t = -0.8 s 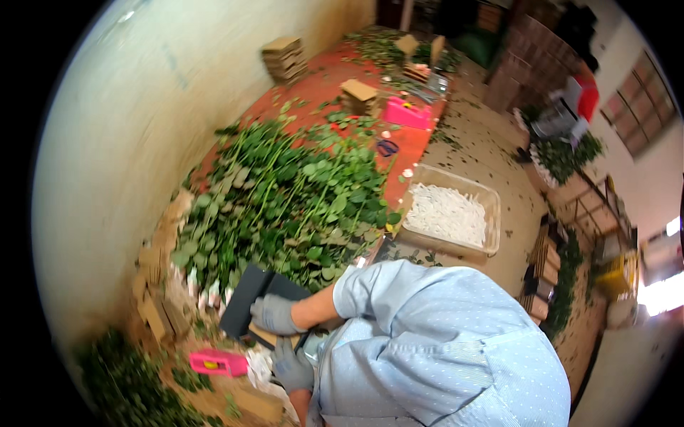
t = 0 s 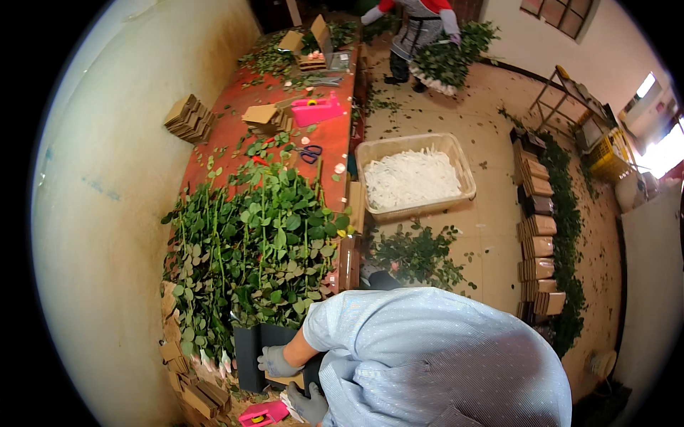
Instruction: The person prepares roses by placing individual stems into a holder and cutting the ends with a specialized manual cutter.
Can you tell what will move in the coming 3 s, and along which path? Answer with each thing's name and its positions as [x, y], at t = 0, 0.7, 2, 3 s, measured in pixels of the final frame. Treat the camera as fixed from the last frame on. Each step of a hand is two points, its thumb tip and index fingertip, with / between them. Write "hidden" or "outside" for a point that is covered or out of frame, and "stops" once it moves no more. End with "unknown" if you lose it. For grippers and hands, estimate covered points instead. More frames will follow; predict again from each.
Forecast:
brown cardboard piece: [285, 377] [285, 383] [291, 364] [289, 365]
left hand: [311, 385]/[292, 380] [315, 387]/[295, 386] [319, 383]/[299, 379] outside
right hand: [295, 371]/[281, 368] [286, 381]/[282, 374] [288, 358]/[274, 362] [286, 358]/[274, 362]

